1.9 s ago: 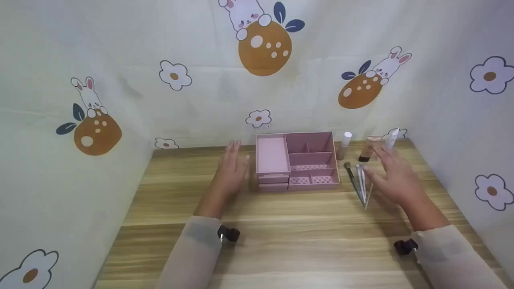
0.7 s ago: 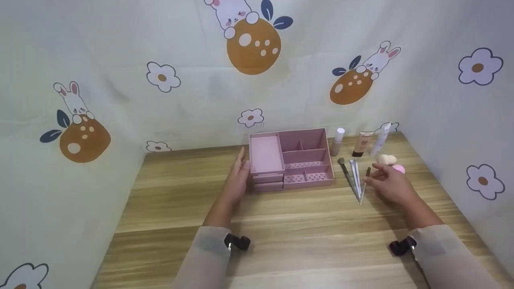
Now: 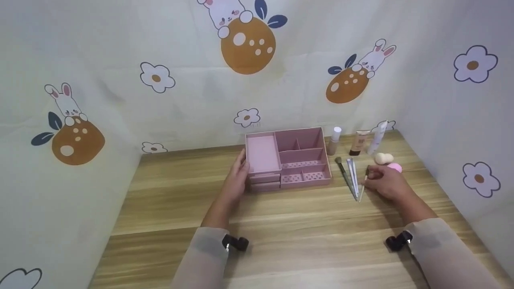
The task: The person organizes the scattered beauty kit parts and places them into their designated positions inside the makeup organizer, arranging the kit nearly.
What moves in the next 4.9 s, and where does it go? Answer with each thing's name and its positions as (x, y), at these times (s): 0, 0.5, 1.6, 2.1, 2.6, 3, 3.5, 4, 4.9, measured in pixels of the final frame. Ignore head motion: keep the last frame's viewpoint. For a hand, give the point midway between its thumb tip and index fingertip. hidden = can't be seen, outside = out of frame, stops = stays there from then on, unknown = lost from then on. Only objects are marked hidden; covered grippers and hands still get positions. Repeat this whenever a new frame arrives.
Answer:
thin beige makeup brush with dark tip: (364, 184) (366, 182) (367, 180) (365, 175) (350, 164) (340, 158) (318, 152) (291, 149) (260, 146)
right hand: (361, 177) (360, 179) (364, 183) (360, 174) (346, 163) (337, 157) (314, 151) (286, 147) (255, 144)

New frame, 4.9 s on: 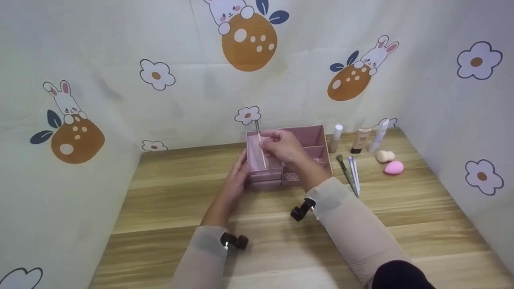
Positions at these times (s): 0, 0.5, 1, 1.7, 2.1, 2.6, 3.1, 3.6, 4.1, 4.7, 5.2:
thin beige makeup brush with dark tip: (261, 144) (253, 148) (251, 151) stops
right hand: (256, 142) (249, 147) (246, 150) (247, 152) (247, 148) (260, 146) (283, 149) (320, 155) (340, 161) (354, 166) (354, 174)

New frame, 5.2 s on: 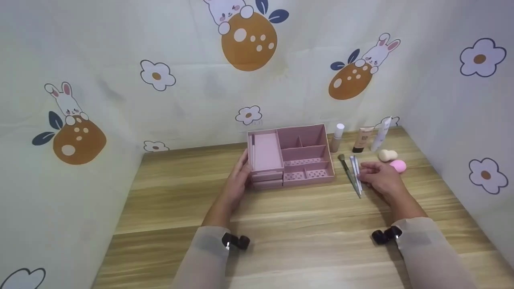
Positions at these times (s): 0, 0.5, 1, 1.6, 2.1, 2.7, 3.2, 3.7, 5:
slim white makeup brush: (357, 174) (357, 174) (355, 172) (358, 171) (358, 166) (355, 159) (340, 153) (325, 146) (269, 145)
right hand: (355, 173) (354, 176) (352, 178) (354, 175) (356, 171) (353, 165) (337, 157) (323, 152) (267, 149)

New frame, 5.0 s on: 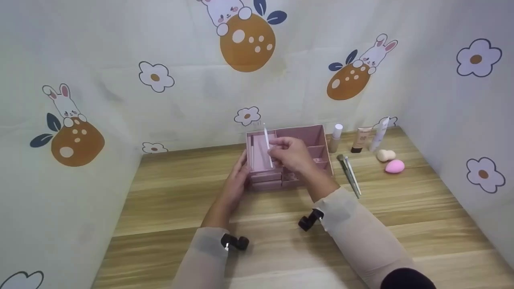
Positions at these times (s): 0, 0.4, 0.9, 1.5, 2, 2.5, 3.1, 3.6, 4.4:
slim white makeup brush: (268, 145) (258, 146) (254, 149) (253, 153) stops
right hand: (266, 149) (255, 149) (252, 154) (253, 157) (254, 153) (269, 151) (314, 154) (341, 154) (353, 163)

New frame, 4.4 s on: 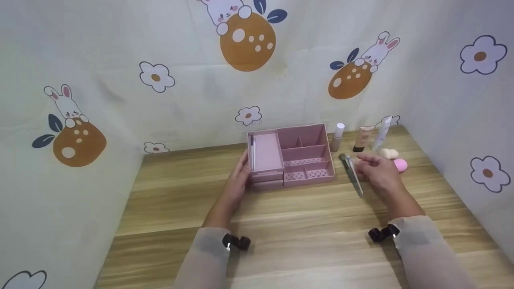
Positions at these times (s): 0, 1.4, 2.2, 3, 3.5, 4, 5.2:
white makeup brush with pale rounded tip: (355, 174) (356, 175) (357, 175) (359, 171) (352, 162) (329, 154) (276, 148)
right hand: (355, 162) (353, 174) (353, 176) (354, 171) (347, 162) (326, 154) (271, 147)

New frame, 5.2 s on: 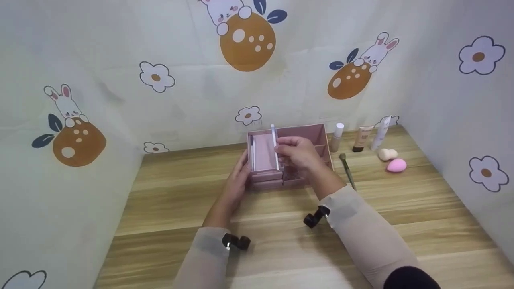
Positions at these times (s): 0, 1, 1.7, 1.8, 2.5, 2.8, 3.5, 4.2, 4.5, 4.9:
white makeup brush with pale rounded tip: (275, 148) (257, 150) stops
right hand: (271, 147) (253, 151) (256, 150) (256, 150) (260, 145) (275, 147) (316, 150) (344, 159) (348, 164) (346, 171)

